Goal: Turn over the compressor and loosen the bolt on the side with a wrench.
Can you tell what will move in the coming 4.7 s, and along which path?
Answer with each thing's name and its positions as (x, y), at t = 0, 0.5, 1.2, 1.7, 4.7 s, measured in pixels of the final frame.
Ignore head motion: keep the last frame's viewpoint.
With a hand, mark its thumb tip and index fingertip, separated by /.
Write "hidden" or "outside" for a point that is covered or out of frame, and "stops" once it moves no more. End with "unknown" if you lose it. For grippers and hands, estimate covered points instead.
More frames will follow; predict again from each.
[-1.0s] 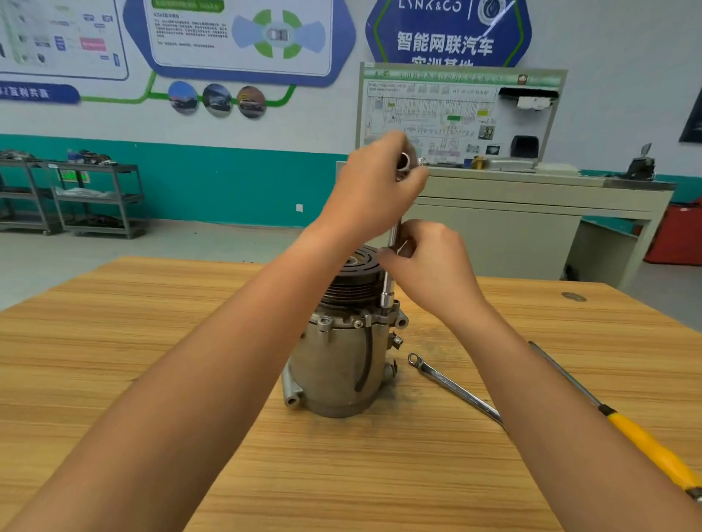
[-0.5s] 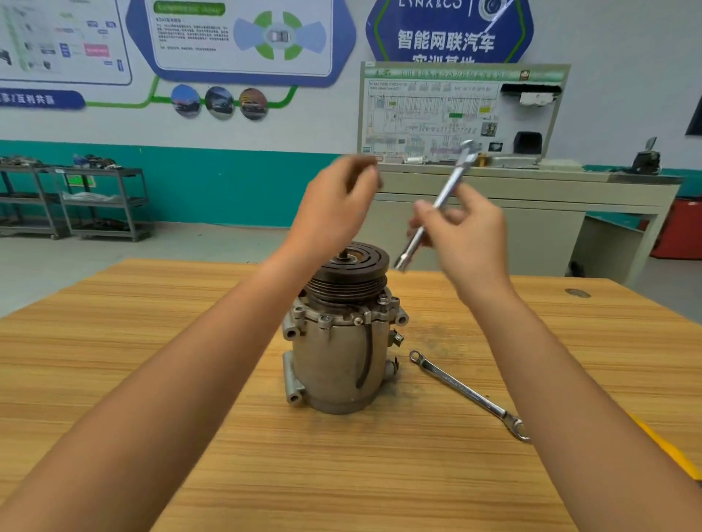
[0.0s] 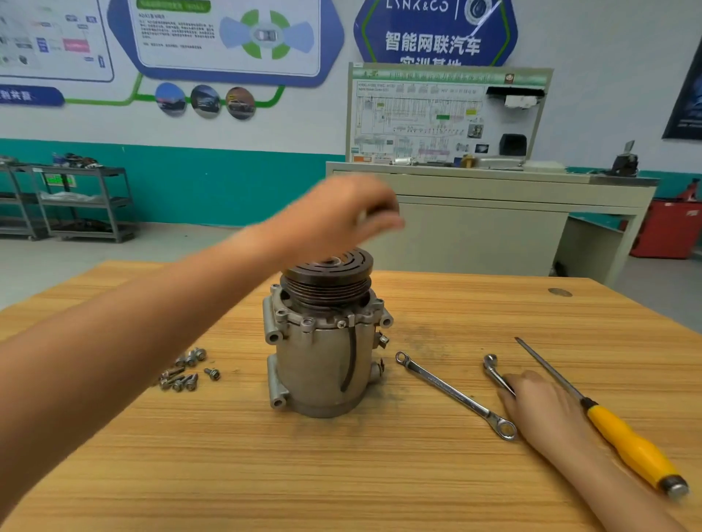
L-shaped socket wrench: (516, 395) (524, 407) stops
long steel bolt: hidden (129, 403) (150, 399) stops
left hand: (400, 216)/(393, 213) (137, 413)/(128, 411) unknown
right hand: (495, 380)/(499, 382) (566, 408)/(590, 411) unknown

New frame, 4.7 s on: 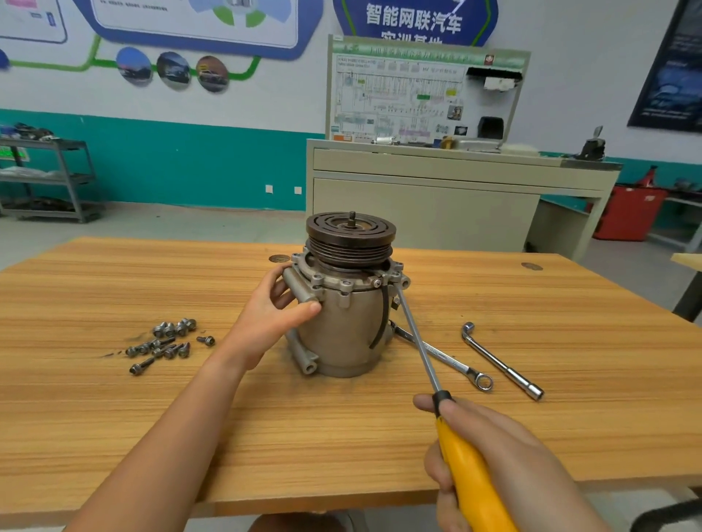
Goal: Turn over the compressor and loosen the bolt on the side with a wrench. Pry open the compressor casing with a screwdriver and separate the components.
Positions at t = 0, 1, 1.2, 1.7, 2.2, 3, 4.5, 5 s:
yellow-handled screwdriver: hidden (521, 376) (560, 348) (513, 334) stops
silver compressor housing: hidden (345, 328) (352, 330) (399, 331) (400, 305) stops
compressor pulley and scroll assembly: hidden (350, 248) (358, 249) (406, 253) (413, 242) (403, 234) (395, 207) (352, 170)

